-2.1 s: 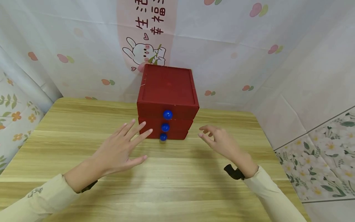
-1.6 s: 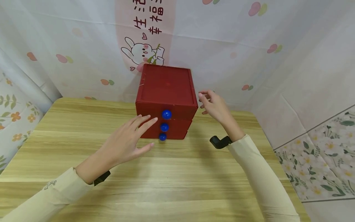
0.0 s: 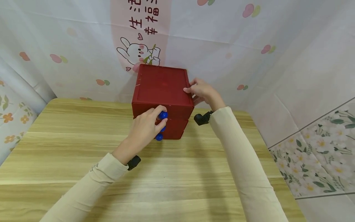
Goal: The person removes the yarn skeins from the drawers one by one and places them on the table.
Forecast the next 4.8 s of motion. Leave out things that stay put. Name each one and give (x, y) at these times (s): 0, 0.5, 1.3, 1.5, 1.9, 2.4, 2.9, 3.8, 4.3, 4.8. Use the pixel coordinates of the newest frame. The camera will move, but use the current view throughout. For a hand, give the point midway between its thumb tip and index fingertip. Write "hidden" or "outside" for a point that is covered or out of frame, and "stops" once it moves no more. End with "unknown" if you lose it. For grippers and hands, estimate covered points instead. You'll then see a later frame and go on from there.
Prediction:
red top drawer with blue knob: (163, 112) (163, 115) (163, 122) (162, 123) (163, 127) (162, 135) (162, 141) (162, 148) stops
left hand: (169, 116) (168, 119) (168, 129) (168, 131) (168, 136) (168, 145) (168, 152) (168, 158) (163, 153) (156, 130)

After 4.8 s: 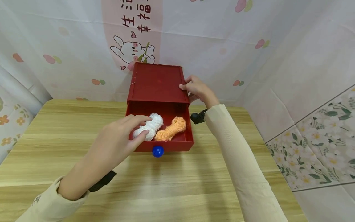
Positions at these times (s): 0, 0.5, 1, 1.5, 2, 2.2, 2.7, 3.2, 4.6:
white yarn skein: (149, 128) (149, 128) (151, 126) (150, 127) (149, 123) (145, 121) (119, 115) (100, 125) (109, 144)
left hand: (150, 128) (153, 125) (157, 131) (154, 129) (152, 121) (149, 118) (124, 112) (103, 121) (110, 141)

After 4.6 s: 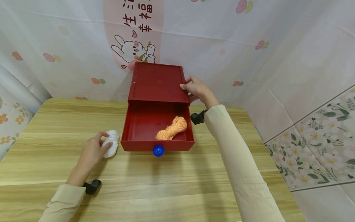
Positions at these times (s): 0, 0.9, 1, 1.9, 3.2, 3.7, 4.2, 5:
orange yarn skein: (172, 129) (172, 129) (172, 129) (172, 129) (174, 129) (174, 130) (172, 126) (137, 104)
left hand: (110, 141) (111, 138) (110, 137) (127, 114) (171, 131) (168, 135) (167, 129) (131, 108)

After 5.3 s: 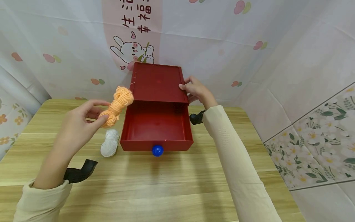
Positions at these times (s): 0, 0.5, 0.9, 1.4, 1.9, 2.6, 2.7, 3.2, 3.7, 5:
red top drawer with blue knob: (157, 144) (157, 144) (157, 144) (157, 144) (157, 144) (157, 144) (157, 144) (157, 144) (157, 144) (157, 123)
orange yarn skein: (116, 107) (98, 120) (94, 131) (96, 141) stops
left hand: (110, 110) (92, 123) (90, 134) (92, 144) (95, 146) (94, 143) (98, 144) (132, 164) (159, 155) (162, 130)

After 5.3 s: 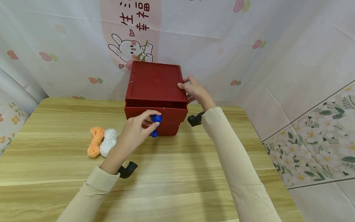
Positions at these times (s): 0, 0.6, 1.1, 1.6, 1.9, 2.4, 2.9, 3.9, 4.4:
red middle drawer with blue knob: (157, 125) (157, 125) (157, 125) (156, 121) (156, 122) (155, 127) (155, 135) (154, 149) (153, 157)
left hand: (161, 119) (161, 111) (154, 114) (161, 124) (161, 125) (160, 131) (160, 141) (159, 158) (159, 166)

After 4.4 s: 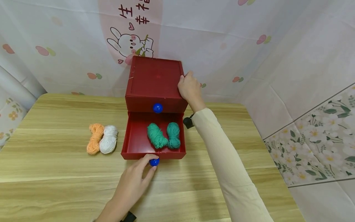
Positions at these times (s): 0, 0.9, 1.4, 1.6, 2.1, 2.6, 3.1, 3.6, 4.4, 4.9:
green yarn skein: (157, 136) (157, 136) (157, 136) (157, 136) (159, 140) (159, 143) (152, 132) (114, 128) (75, 129) (73, 135)
left hand: (159, 164) (160, 164) (157, 140) (158, 138) (161, 137) (163, 140) (158, 133) (125, 130) (80, 128) (80, 133)

